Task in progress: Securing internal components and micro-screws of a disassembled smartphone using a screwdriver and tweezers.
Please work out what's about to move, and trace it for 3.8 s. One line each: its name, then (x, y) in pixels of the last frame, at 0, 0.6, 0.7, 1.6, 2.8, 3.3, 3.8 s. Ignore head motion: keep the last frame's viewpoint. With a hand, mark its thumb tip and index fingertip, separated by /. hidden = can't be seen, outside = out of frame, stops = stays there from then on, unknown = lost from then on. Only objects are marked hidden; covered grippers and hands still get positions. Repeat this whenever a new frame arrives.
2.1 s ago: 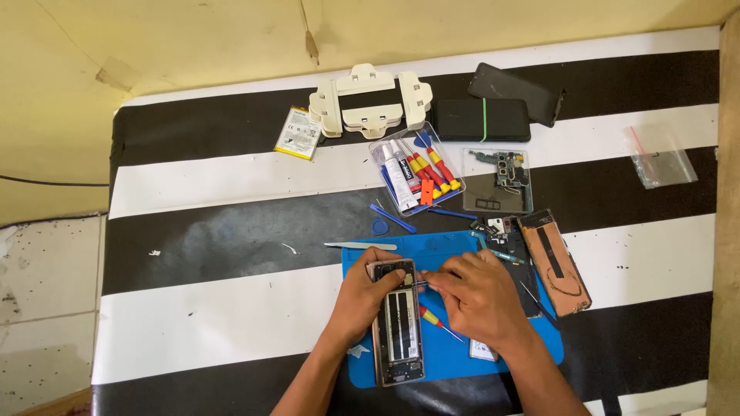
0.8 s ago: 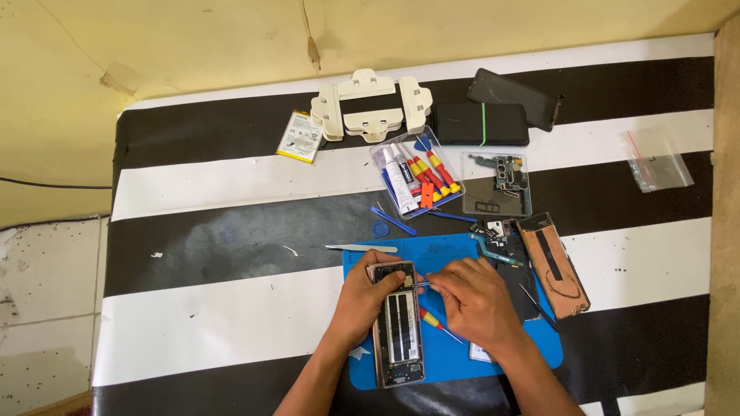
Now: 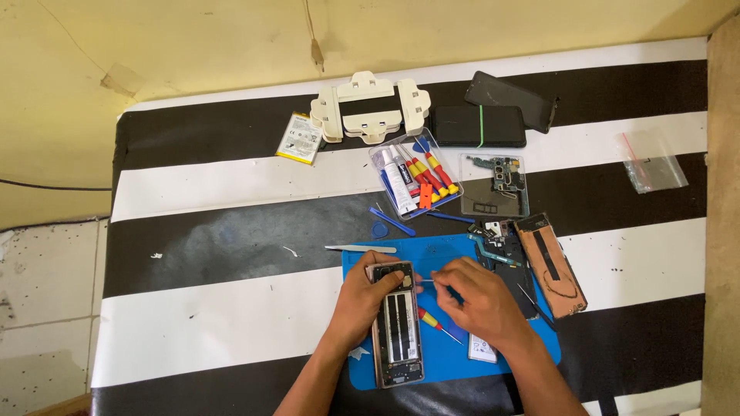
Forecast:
red and yellow screwdriver: (431, 321) (431, 321) (431, 321) (431, 321) (431, 321) (420, 320) (410, 320)
silver tweezers: (429, 281) (455, 264) (455, 262) (458, 262) (443, 278) (426, 301) hidden
left hand: (402, 269)/(398, 263) (402, 268)/(400, 264) (402, 269)/(400, 264) (403, 270)/(400, 264) (393, 269)/(402, 258) (388, 271)/(400, 262) (378, 267)/(390, 258)
right hand: (435, 287)/(434, 281) (451, 259)/(446, 247) (451, 259)/(450, 251) (447, 254)/(449, 250) (435, 283)/(430, 266) (420, 311)/(421, 295) (400, 321)/(403, 309)

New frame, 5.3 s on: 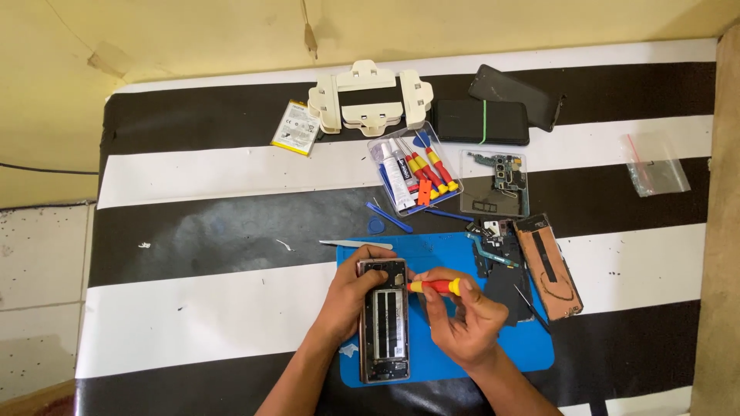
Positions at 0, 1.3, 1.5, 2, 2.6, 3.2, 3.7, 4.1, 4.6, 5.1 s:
left hand: (387, 273)/(395, 256) (379, 272)/(392, 255) (378, 274)/(392, 254) (383, 273)/(394, 253) (381, 275)/(394, 252) (360, 248)/(392, 252) (365, 250)/(391, 254) (380, 271)/(392, 253) (385, 278)/(392, 251) (388, 273)/(384, 237)
right hand: (429, 295)/(457, 270) (421, 288)/(431, 270) (423, 285)/(416, 273) (421, 287)/(426, 276) (409, 298)/(433, 273) (417, 286)/(441, 263) (423, 289)/(436, 272) (420, 284)/(435, 259) (408, 300)/(438, 271) (426, 281)/(436, 260)

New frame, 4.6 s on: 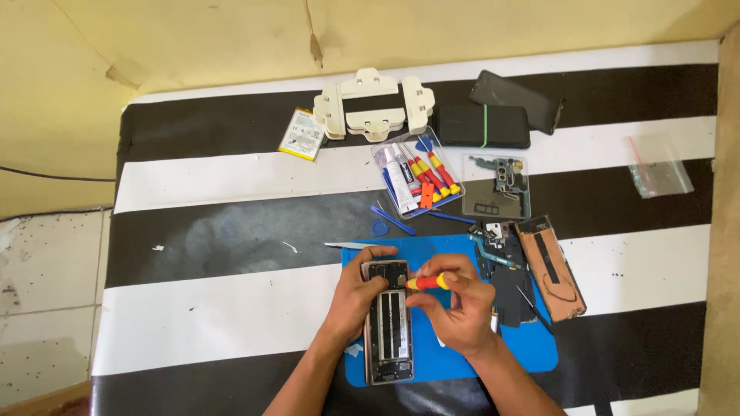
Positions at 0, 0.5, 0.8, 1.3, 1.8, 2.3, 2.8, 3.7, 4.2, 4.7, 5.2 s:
red and yellow screwdriver: (425, 282) (428, 282) (432, 283) (430, 276) (425, 285) (429, 278) (430, 274) (486, 239) (482, 233) (490, 232) (455, 265)
left hand: (388, 281)/(396, 254) (391, 275)/(388, 240) (394, 275)/(389, 241) (393, 275)/(392, 244) (393, 276)/(393, 245) (394, 277)/(393, 245) (394, 276)/(394, 245) (401, 274)/(395, 249) (401, 275)/(396, 249) (402, 275)/(397, 249) (371, 260)/(394, 247)
right hand: (410, 301)/(438, 272) (428, 282)/(437, 262) (422, 285)/(437, 267) (424, 284)/(448, 255) (414, 288)/(434, 270) (424, 287)/(449, 262) (411, 290)/(452, 258) (466, 252)/(515, 221) (459, 242)/(504, 213) (466, 241)/(513, 212) (432, 278)/(483, 246)

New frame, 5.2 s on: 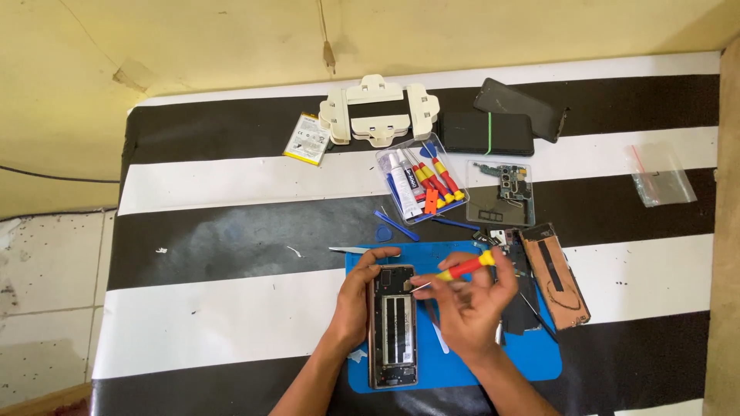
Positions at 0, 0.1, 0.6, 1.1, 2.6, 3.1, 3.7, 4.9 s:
red and yellow screwdriver: (459, 270) (443, 277) (423, 276) (419, 265) (417, 269) (407, 275) (404, 272) (404, 269)
left hand: (375, 264)/(398, 252) (375, 263)/(398, 252) (366, 255)/(401, 254) (366, 254)/(401, 255) (372, 267)/(400, 259) (384, 300)/(398, 267) stops
right hand: (436, 283)/(488, 251) (424, 289)/(469, 260) (411, 290)/(439, 256) (402, 274)/(441, 249) (398, 276)/(434, 247) (405, 276)/(410, 266) (405, 273)/(407, 260) (396, 275)/(413, 259)

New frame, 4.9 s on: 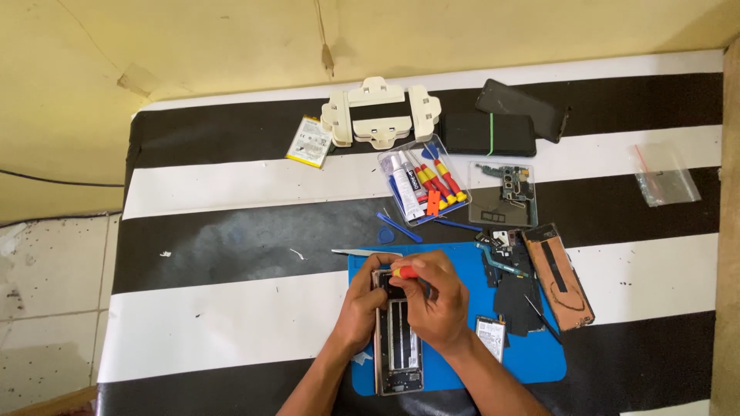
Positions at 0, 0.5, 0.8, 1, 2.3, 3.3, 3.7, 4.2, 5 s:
red and yellow screwdriver: (406, 272) (403, 274) (409, 266) (410, 268) (412, 262) (419, 263) (411, 265) stops
left hand: (384, 302)/(402, 267) (385, 301)/(399, 268) (392, 295)/(402, 266) (400, 285)/(403, 263) stops
right hand: (398, 277)/(415, 261) (403, 277)/(409, 260) (404, 271)/(410, 249) (396, 277)/(421, 254) (413, 267)/(421, 245) (410, 271)/(434, 238) (411, 274)/(416, 251) (407, 276)/(414, 257) (406, 274)/(422, 256)

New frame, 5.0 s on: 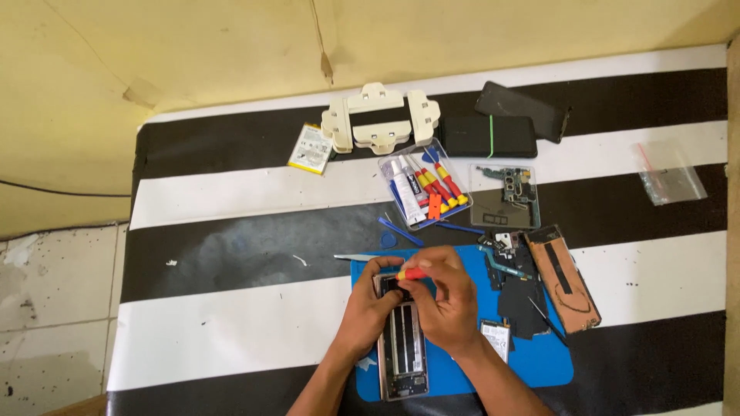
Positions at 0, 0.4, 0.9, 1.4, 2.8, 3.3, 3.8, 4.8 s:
red and yellow screwdriver: (413, 274) (413, 270) (412, 276) (422, 263) (422, 297) (423, 296) (404, 309) (395, 288)
left hand: (402, 288)/(402, 263) (379, 287)/(400, 266) (381, 282)/(393, 273) (384, 281)/(394, 273) (379, 284)/(397, 276) stops
right hand: (407, 280)/(422, 262) (420, 273)/(416, 255) (414, 287)/(421, 264) (408, 269)/(409, 266) (408, 306)/(437, 274) (406, 303)/(432, 276) (398, 312)/(403, 311) (394, 292)/(389, 271)

